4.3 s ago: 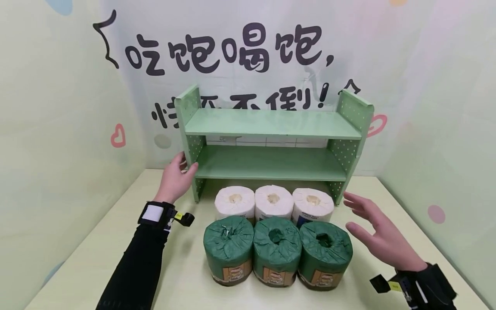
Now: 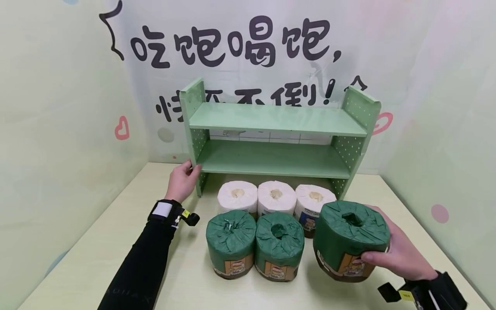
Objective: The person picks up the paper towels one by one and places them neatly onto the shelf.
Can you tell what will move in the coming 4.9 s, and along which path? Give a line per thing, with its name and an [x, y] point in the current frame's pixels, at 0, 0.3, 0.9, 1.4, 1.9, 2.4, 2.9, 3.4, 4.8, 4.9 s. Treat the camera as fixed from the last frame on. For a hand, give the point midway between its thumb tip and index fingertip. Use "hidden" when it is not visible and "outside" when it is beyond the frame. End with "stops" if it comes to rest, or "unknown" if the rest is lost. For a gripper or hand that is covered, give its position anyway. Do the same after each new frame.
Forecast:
green-wrapped paper roll: [351, 241] [351, 221] [341, 179] [331, 168] [327, 163] [325, 159] [321, 154] stops
right hand: [350, 229] [350, 211] [343, 170] [332, 157] [328, 154] [328, 151] [326, 144] [328, 143] [329, 150] [328, 154]

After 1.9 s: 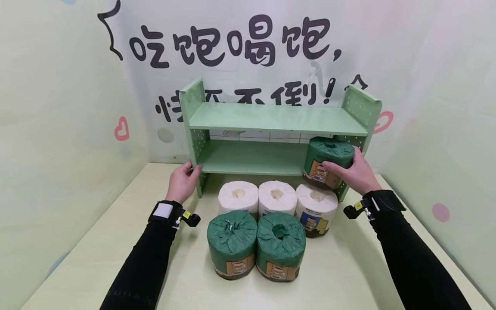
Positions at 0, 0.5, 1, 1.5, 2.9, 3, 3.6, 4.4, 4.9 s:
green-wrapped paper roll: [328, 163] [326, 159] [322, 154] stops
right hand: [329, 154] [328, 150] [326, 143] [329, 143] [329, 149] [328, 153] [315, 188] [287, 235] [281, 241]

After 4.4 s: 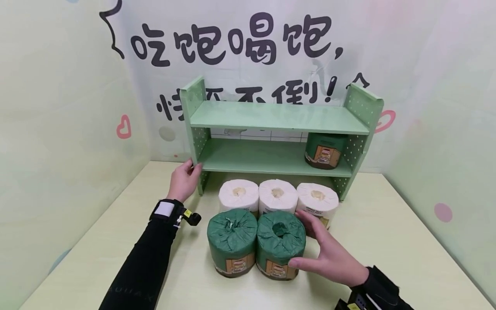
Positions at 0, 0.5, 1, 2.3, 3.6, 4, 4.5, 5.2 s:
green-wrapped paper roll: [280, 245] [280, 244] [280, 245] [283, 250] [292, 238] [294, 224] [294, 188] [291, 159]
right hand: [287, 234] [282, 240] [277, 240] [280, 244] [291, 231] [293, 217] [293, 183] [291, 151]

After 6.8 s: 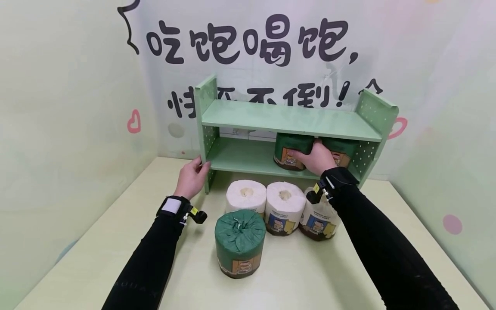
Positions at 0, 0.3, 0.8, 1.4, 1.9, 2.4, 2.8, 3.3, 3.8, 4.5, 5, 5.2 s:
right hand: [293, 144] [298, 148] [297, 153] [275, 190] [254, 230] [247, 233] [244, 235] [242, 238] [242, 237] [240, 239] stops

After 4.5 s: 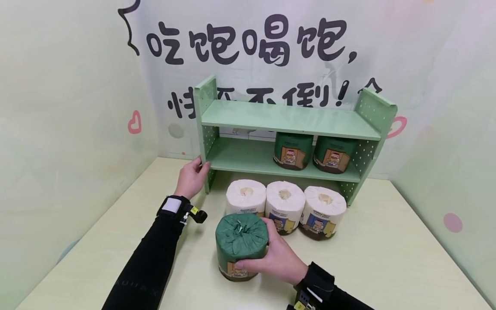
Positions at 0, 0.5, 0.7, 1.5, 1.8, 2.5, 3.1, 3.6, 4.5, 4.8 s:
green-wrapped paper roll: [241, 246] [240, 251] [241, 250] [246, 239] [248, 225] [249, 185] [251, 161] [254, 158] [249, 153] [247, 151]
right hand: [240, 238] [239, 241] [240, 240] [243, 227] [245, 214] [248, 174] [252, 148] [258, 145] [251, 141] [252, 139]

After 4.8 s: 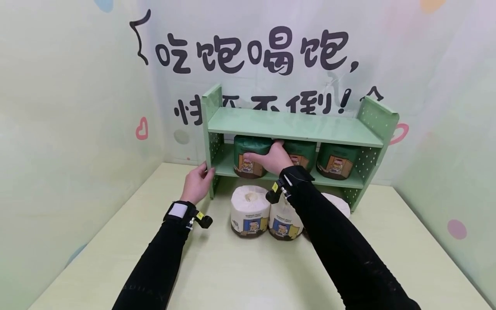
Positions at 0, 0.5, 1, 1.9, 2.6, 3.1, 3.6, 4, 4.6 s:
left hand: [207, 164] [207, 164] [208, 163] [208, 163] [205, 158] [232, 173] [239, 185] [241, 195] [240, 202]
right hand: [256, 145] [251, 144] [249, 144] [267, 154] [325, 159] [373, 153] [359, 169] [355, 175] [354, 178]

